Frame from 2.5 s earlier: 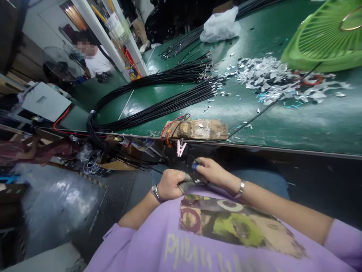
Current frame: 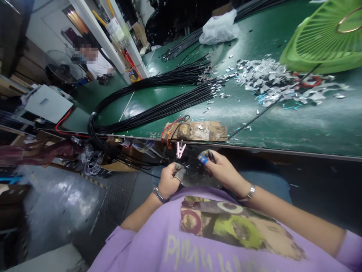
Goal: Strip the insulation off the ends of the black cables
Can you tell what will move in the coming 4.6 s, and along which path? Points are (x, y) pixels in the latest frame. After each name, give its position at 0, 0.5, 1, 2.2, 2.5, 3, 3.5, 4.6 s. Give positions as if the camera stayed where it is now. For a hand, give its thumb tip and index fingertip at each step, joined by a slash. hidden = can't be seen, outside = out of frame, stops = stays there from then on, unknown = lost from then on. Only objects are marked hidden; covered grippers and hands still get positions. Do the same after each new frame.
black cable: (152, 175) (152, 174) (152, 172) (151, 167) (155, 167) (156, 171) (156, 172) (154, 174)
small black snips: (210, 158) (198, 164) (199, 164) (202, 174) (211, 162) (204, 163) (203, 163) (198, 164)
left hand: (184, 169)/(183, 172) (190, 171)/(186, 176) (185, 170)/(187, 172) (194, 178)/(190, 183) (196, 168)/(192, 174) (193, 172)/(189, 179) (194, 171)/(188, 177) (186, 170)/(187, 174)
right hand: (198, 157)/(201, 161) (190, 166)/(194, 170) (201, 169)/(194, 164) (208, 178)/(205, 179) (202, 163)/(201, 169) (196, 166)/(198, 170) (193, 164)/(197, 169) (200, 167)/(197, 169)

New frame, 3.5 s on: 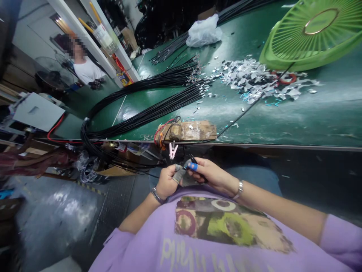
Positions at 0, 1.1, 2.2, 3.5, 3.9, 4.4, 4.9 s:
small black snips: (195, 162) (191, 164) (190, 166) (189, 170) (189, 166) (190, 161) (189, 166)
left hand: (187, 171)/(183, 178) (180, 171)/(182, 174) (178, 169)/(180, 171) (178, 174)/(179, 172) (177, 173)/(178, 171) (181, 176)/(182, 174) (178, 174)/(181, 175)
right hand: (186, 165)/(190, 169) (193, 167)/(191, 169) (191, 170)/(189, 172) (190, 172)/(191, 179) (191, 172)/(188, 176) (184, 165)/(189, 169) (185, 168)/(187, 168)

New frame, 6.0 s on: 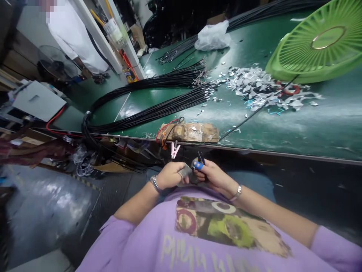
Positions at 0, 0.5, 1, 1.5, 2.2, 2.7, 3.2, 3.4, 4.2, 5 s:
small black snips: (201, 161) (199, 163) (197, 168) hidden hidden (195, 164) (192, 166) (196, 159) (203, 159) (196, 162)
left hand: (191, 170)/(188, 178) (192, 174)/(185, 179) (181, 171)/(183, 176) (186, 175)/(186, 171) (188, 176)/(187, 171) (187, 168)/(191, 168) (182, 166)/(180, 172) (184, 166)/(182, 174) (183, 167)/(179, 175) (191, 174)/(184, 182)
right hand: (193, 163)/(197, 169) (192, 165)/(196, 170) (194, 168)/(192, 166) (193, 172)/(194, 172) (193, 172)/(195, 171) (188, 167)/(199, 177) (187, 169)/(191, 172) (186, 160)/(190, 166) (193, 161)/(197, 166) (186, 164)/(192, 168)

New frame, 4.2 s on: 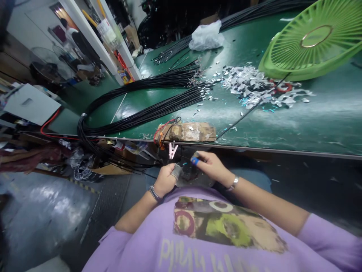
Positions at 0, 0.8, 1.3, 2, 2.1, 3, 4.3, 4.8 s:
small black snips: (201, 159) (194, 162) (193, 160) (194, 165) (193, 167) (192, 166) (198, 162) (198, 163)
left hand: (182, 167)/(178, 176) (190, 174)/(182, 182) (188, 173)/(184, 182) (185, 170)/(182, 176) (181, 173)/(181, 176) (183, 170)/(181, 174) (183, 171)/(181, 176) (186, 173)/(180, 177)
right hand: (191, 160)/(196, 166) (184, 165)/(191, 168) (184, 164)/(189, 167) (188, 168)/(192, 170) (191, 170)/(194, 170) (185, 166)/(193, 167) stops

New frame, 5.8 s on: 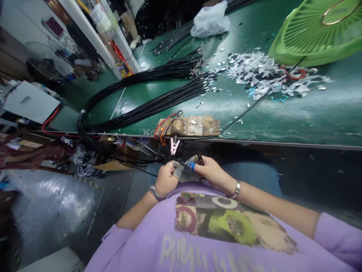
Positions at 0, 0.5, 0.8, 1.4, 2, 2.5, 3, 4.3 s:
small black snips: (200, 160) (194, 175) (200, 158) (201, 160) (200, 160) (199, 161) (204, 156) (192, 169)
right hand: (185, 163)/(191, 165) (188, 177)/(193, 178) (188, 158)/(193, 164) (188, 163)/(193, 168) (190, 163)/(193, 170) (187, 165)/(192, 168) (192, 160)/(191, 159) (192, 173)/(186, 170)

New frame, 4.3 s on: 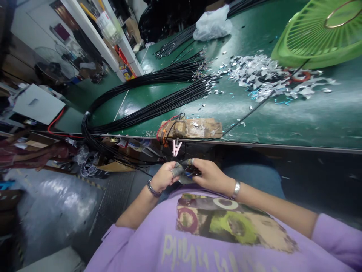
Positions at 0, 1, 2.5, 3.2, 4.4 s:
black cable: (147, 174) (149, 173) (144, 173) (141, 170) (141, 168)
small black snips: (194, 171) (199, 165) (184, 173) (193, 160) (189, 157)
left hand: (186, 167)/(179, 173) (179, 175)/(181, 173) (170, 173)/(170, 175) (174, 173)/(171, 175) (172, 161)/(170, 165)
right hand: (194, 175)/(188, 172) (187, 168)/(193, 173) (183, 173)/(176, 173) (182, 148)/(187, 165) (181, 143)/(180, 154)

